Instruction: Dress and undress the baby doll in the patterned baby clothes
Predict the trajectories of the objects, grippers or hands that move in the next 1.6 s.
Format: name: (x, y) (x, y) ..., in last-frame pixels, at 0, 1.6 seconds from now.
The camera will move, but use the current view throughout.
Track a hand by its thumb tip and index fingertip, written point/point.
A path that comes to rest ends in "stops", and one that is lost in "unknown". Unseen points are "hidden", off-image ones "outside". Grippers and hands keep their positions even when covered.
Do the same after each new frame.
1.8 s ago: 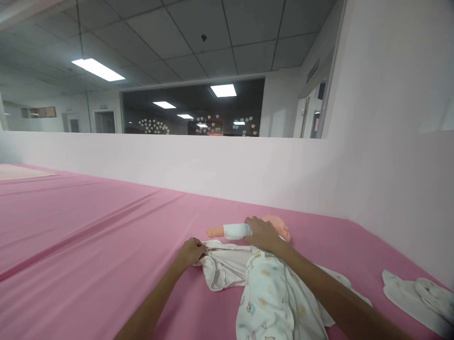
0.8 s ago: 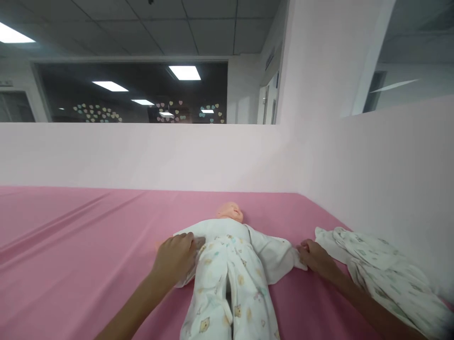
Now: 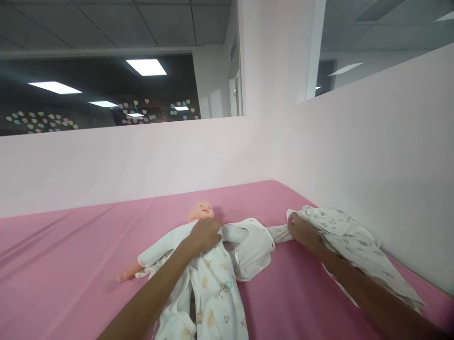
left hand: (219, 234)/(222, 230) (245, 227)/(239, 219)
right hand: (292, 220)/(289, 220) (266, 232)/(272, 239)

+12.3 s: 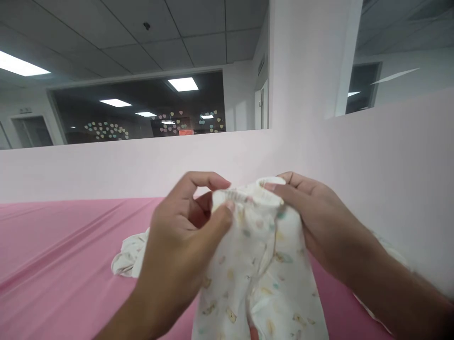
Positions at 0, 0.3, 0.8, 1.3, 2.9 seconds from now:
bear-patterned baby pants: (257, 269) (265, 268) (275, 269) (242, 242) (246, 250)
left hand: (231, 203)/(223, 188) (226, 218)/(228, 209) (235, 248)/(219, 255) (219, 164)/(216, 181) (229, 267)/(236, 245)
right hand: (267, 182)/(268, 194) (275, 196)/(289, 206) (271, 193)/(280, 201) (261, 167)/(274, 172) (250, 161)/(254, 161)

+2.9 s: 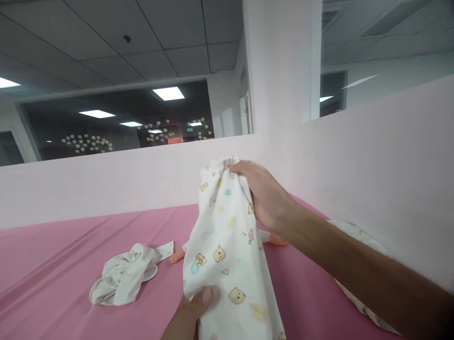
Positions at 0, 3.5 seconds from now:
small-print baby top: (355, 234) (300, 197)
left hand: (212, 281)/(224, 254) (177, 263)/(173, 248)
right hand: (227, 169)/(231, 168) (294, 174)/(289, 174)

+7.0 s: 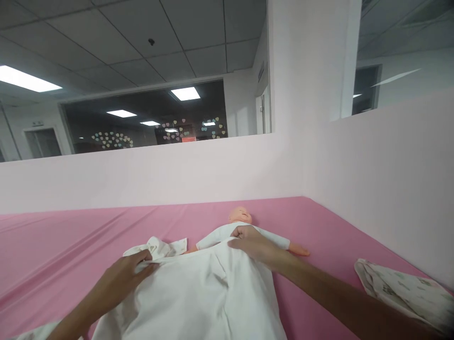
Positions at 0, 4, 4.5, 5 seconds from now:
baby doll with white body: (245, 236) hidden (243, 265) (244, 267)

